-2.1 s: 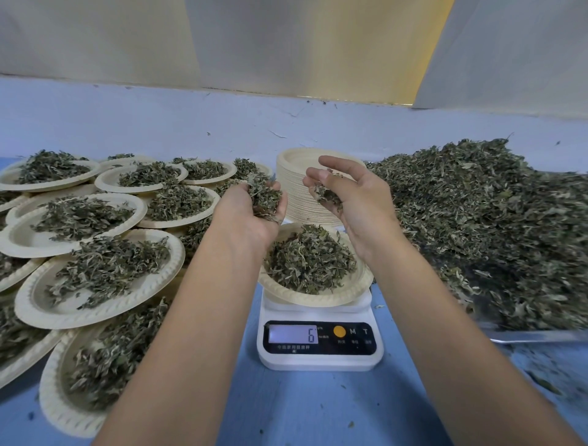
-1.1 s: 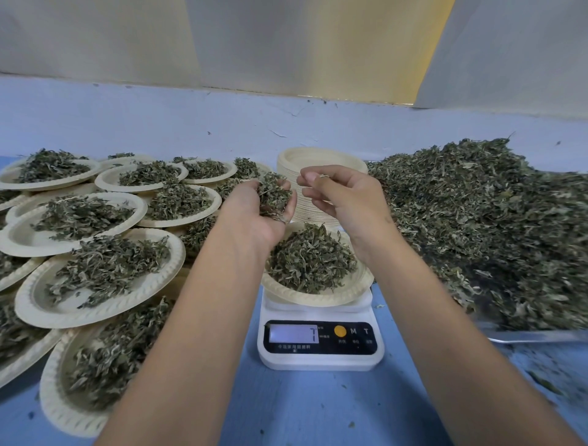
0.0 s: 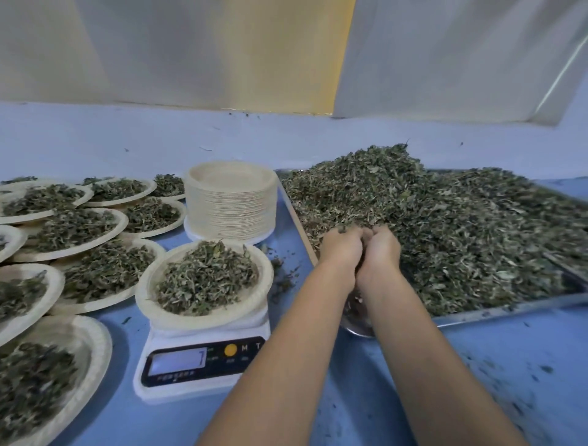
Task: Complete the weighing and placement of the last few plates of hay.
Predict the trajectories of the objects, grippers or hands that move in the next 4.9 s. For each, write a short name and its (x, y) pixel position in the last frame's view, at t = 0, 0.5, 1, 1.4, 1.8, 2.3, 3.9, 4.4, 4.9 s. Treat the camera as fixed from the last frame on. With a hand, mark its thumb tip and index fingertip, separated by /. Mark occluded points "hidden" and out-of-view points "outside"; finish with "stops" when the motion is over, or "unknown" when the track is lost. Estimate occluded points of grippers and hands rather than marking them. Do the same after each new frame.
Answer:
paper plate of dried leaves: (205, 281) (205, 281) (205, 281) (205, 281) (207, 282) (196, 272) hidden outside outside
left hand: (359, 234)/(366, 234) (359, 239)/(382, 228) (317, 216)/(321, 192) (147, 217)/(157, 193) (150, 249)/(158, 235) (148, 257)/(154, 236) outside outside (19, 145)/(44, 127)
right hand: (365, 233)/(359, 233) (358, 228)/(351, 229) (329, 219)/(327, 204) (268, 227)/(260, 212) (260, 234)/(253, 219) (254, 228)/(243, 212) unknown

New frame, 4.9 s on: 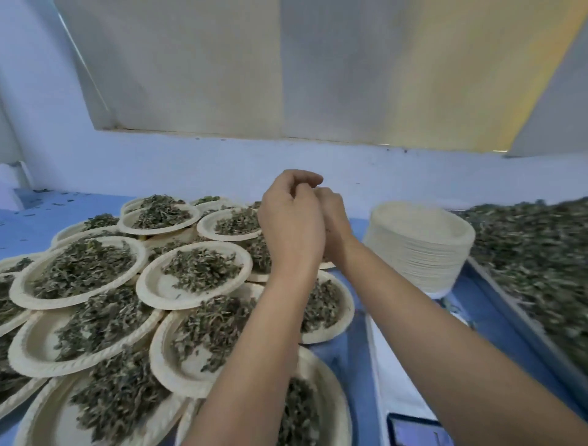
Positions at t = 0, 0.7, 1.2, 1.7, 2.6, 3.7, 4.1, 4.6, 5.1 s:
beige paper plate: (423, 224) (423, 224) (417, 222) (398, 210) (422, 338) (458, 359) stops
handful of dried leaves: hidden hidden hidden hidden hidden hidden hidden (517, 289) (487, 257)
left hand: (299, 192)/(324, 179) (397, 243)/(426, 229) (392, 247)/(419, 235) (368, 220)/(377, 241) (348, 283)/(364, 307) (525, 264)/(513, 283) (514, 255)/(540, 275) (495, 245)/(527, 257) (438, 236)/(473, 244)
right hand: (298, 207)/(290, 216) (421, 235)/(408, 234) (426, 238)/(407, 232) (413, 260)/(400, 243) (484, 306)/(464, 292) (512, 308)/(576, 289) (498, 291)/(501, 262) (515, 286)/(507, 283) (496, 223)/(491, 220)

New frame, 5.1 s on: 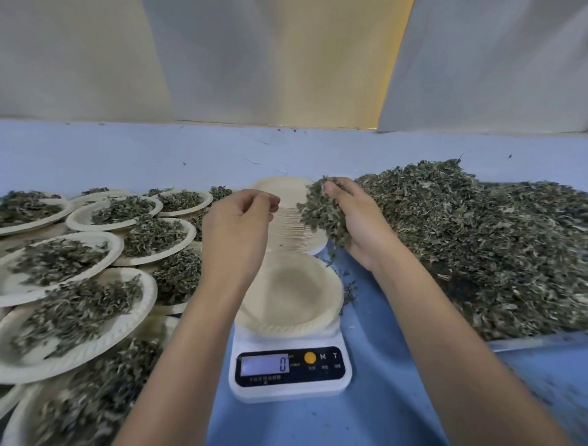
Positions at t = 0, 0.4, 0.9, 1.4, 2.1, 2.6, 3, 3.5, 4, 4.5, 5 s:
handful of dried leaves: (322, 211) (282, 274) (288, 289) stops
left hand: (259, 195)/(284, 198) (247, 190)/(271, 192) (247, 206)/(268, 204) (272, 219)/(285, 215) (279, 232)/(289, 223) (257, 216)/(263, 207) (259, 218)/(275, 209) (262, 222)/(279, 217) (274, 217)/(291, 209) (306, 202)/(324, 195) (289, 210)/(308, 202)
right hand: (322, 181)/(316, 179) (256, 242)/(253, 260) (315, 203)/(294, 202) (278, 207)/(260, 221) (278, 222)/(256, 217) (270, 215)/(259, 214) (296, 217)/(279, 216) (294, 223)/(278, 223) (335, 219)/(324, 208) (386, 251)/(400, 242) (388, 251)/(377, 250)

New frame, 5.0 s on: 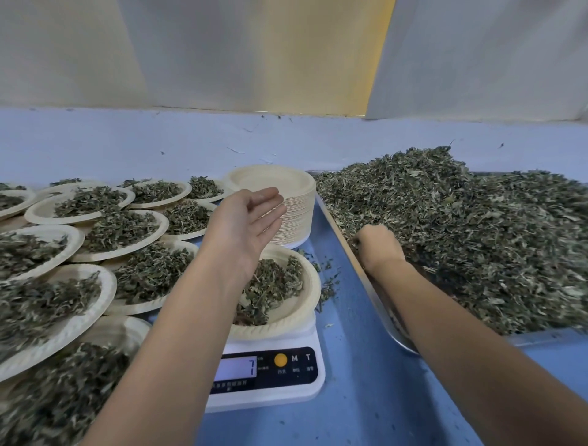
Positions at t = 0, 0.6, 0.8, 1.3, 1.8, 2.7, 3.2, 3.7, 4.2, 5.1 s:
beige paper plate: (266, 291) (266, 291) (266, 291) (266, 291) (266, 291) (266, 291) (266, 291) (257, 289) (229, 266) outside
handful of dried leaves: (267, 288) (267, 288) (267, 288) (267, 288) (267, 288) (267, 288) (267, 288) (259, 284) (234, 262) outside
pinch of dried leaves: hidden (267, 222) (262, 232) (256, 227) (323, 199) hidden hidden hidden hidden hidden
left hand: (260, 199)/(281, 190) (202, 205)/(224, 192) (196, 205)/(217, 190) (201, 206)/(222, 191) (244, 202)/(262, 190) (290, 209)/(309, 198) (198, 218)/(213, 203) (196, 254)/(203, 245) (176, 249)/(179, 231) outside
right hand: (373, 243)/(361, 242) (263, 222)/(258, 206) (250, 235)/(246, 219) (255, 225)/(248, 210) (317, 199)/(318, 182) (384, 241)/(372, 228) (311, 205)/(295, 210) (299, 236)/(293, 244) (277, 220)/(265, 210) (22, 175)/(27, 177)

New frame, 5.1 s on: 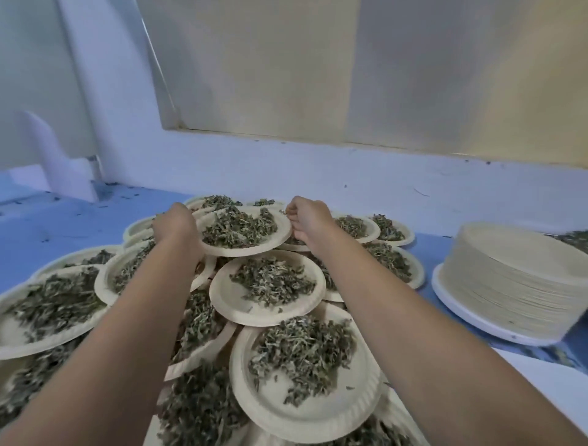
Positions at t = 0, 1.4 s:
beige paper plate: (241, 230) (280, 257)
handful of dried leaves: (239, 227) (280, 254)
left hand: (180, 211)/(179, 212) (475, 288)/(482, 278)
right hand: (287, 207)/(290, 209) (575, 307)/(565, 303)

